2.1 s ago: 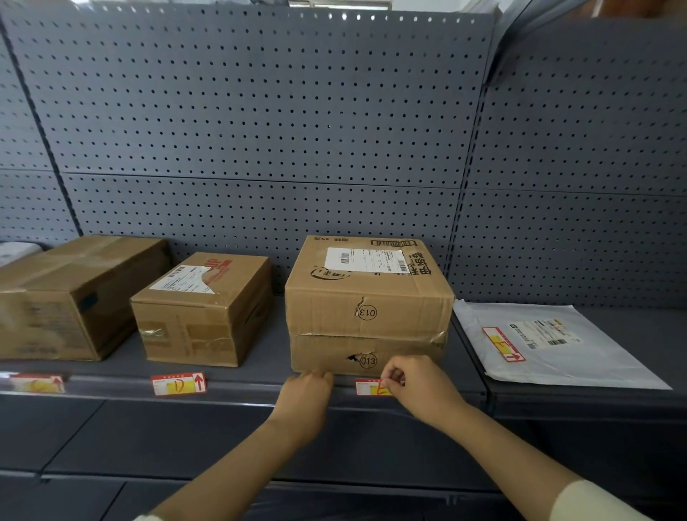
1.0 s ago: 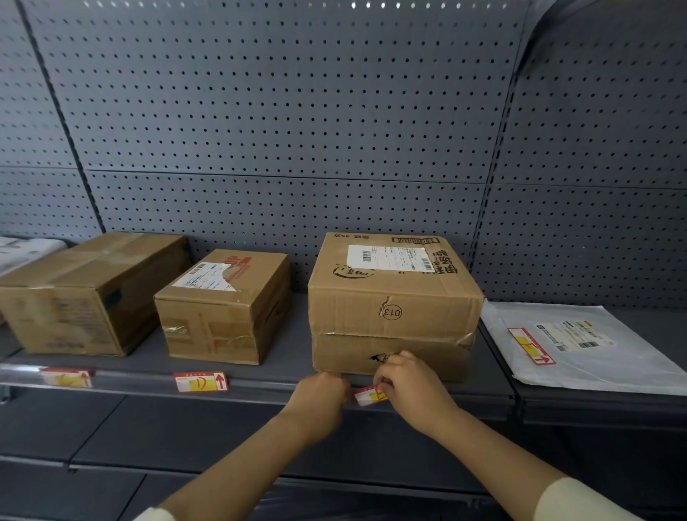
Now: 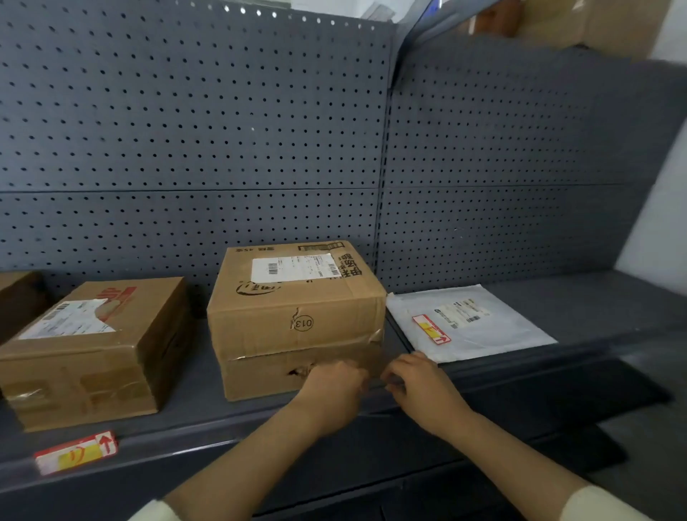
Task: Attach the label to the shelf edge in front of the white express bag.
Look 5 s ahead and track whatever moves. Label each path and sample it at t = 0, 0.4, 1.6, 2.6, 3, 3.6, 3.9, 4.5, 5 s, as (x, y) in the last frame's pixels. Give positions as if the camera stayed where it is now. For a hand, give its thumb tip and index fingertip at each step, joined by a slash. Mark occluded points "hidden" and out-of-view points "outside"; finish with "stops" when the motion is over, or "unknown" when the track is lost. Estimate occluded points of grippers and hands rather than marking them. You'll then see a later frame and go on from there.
red and yellow arrow label: (430, 329) (430, 329) (431, 329) (519, 370) (494, 369) (490, 377) stops
left hand: (354, 386)/(359, 380) (415, 371)/(415, 362) (436, 363)/(435, 355) (458, 385)/(464, 369) (461, 383)/(467, 374) (454, 380)/(460, 368) (454, 376)/(460, 363) (434, 376)/(436, 368) (419, 385)/(428, 378)
right hand: (388, 379)/(381, 375) (459, 381)/(454, 370) (435, 328)/(434, 329) (525, 363)/(519, 362) (502, 354)/(495, 357) (501, 360)/(490, 360) (502, 351)/(489, 349) (491, 344)/(476, 345) (509, 377)/(495, 376)

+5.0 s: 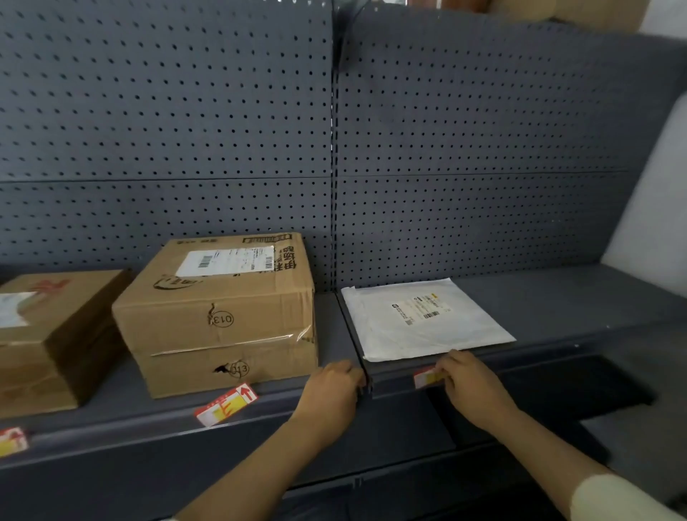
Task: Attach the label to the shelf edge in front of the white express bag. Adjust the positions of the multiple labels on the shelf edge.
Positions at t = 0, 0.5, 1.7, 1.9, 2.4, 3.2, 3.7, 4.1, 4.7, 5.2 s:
red and yellow label marked E: (225, 405) (225, 405) (228, 404) (223, 407) (226, 410) (231, 414) (214, 418) stops
left hand: (349, 384)/(362, 377) (352, 382)/(368, 374) (188, 418)/(196, 398) (179, 420)/(190, 404) (191, 415)/(204, 397) (197, 422)/(215, 396) (141, 438)/(167, 404) outside outside outside
right hand: (450, 377)/(437, 375) (454, 379)/(433, 362) (255, 401)/(236, 385) (241, 400)/(220, 379) (259, 412)/(236, 386) (255, 418)/(239, 396) (205, 424)/(191, 405) (14, 454)/outside outside (5, 460)/outside

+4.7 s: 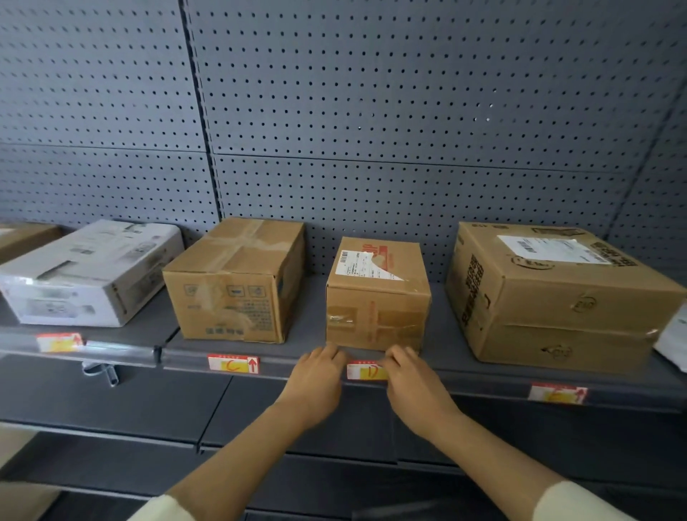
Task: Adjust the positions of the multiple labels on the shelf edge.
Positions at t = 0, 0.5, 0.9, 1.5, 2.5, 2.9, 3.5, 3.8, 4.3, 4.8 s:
left hand: (336, 373)/(348, 353) (343, 376)/(353, 357) (349, 374)/(359, 359) (346, 381)/(361, 360) (197, 376)/(221, 345) (204, 377)/(231, 350) (202, 368)/(222, 346) (160, 373)/(180, 346) (26, 355)/(40, 334) (21, 358)/(44, 336)
right hand: (391, 377)/(377, 362) (398, 384)/(382, 361) (398, 387)/(383, 365) (395, 388)/(385, 368) (248, 372)/(240, 348) (248, 375)/(243, 354) (247, 372)/(242, 354) (201, 374)/(195, 355) (80, 364)/(77, 347) (59, 348)/(57, 333)

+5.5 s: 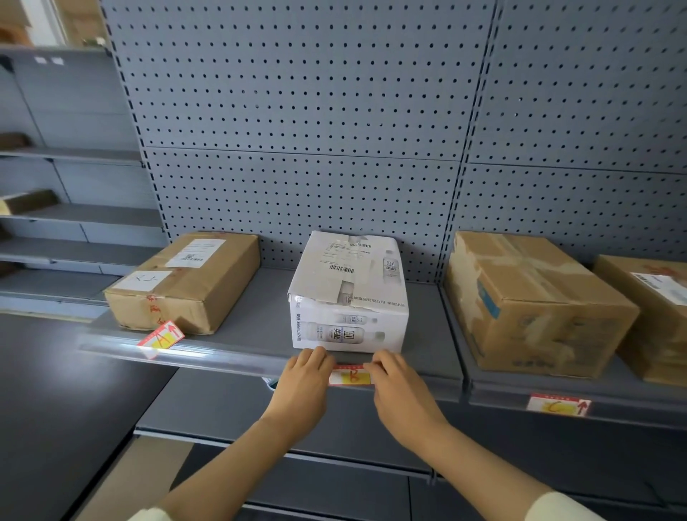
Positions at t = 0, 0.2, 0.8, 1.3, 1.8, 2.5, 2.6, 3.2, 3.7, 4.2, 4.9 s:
red and yellow label marked A: (161, 338) (161, 338) (161, 338) (161, 338) (161, 338) (161, 338) (161, 338) (165, 345) (156, 347) (160, 354) (159, 355)
left hand: (317, 382)/(335, 359) (319, 384)/(335, 359) (317, 381)/(334, 359) (314, 373)/(329, 354) (302, 396)/(317, 376) (184, 384)/(201, 363) (149, 378)/(159, 355) (144, 343)/(147, 338) (132, 341)/(146, 333) (127, 348)/(145, 341) (136, 351)/(154, 331)
right hand: (377, 383)/(363, 364) (380, 382)/(363, 363) (379, 386)/(365, 369) (381, 376)/(366, 364) (367, 376)/(355, 368) (232, 369)/(222, 351) (202, 359)/(192, 339) (177, 333)/(171, 328) (163, 339)/(161, 335) (178, 353)/(171, 343) (174, 365)/(165, 343)

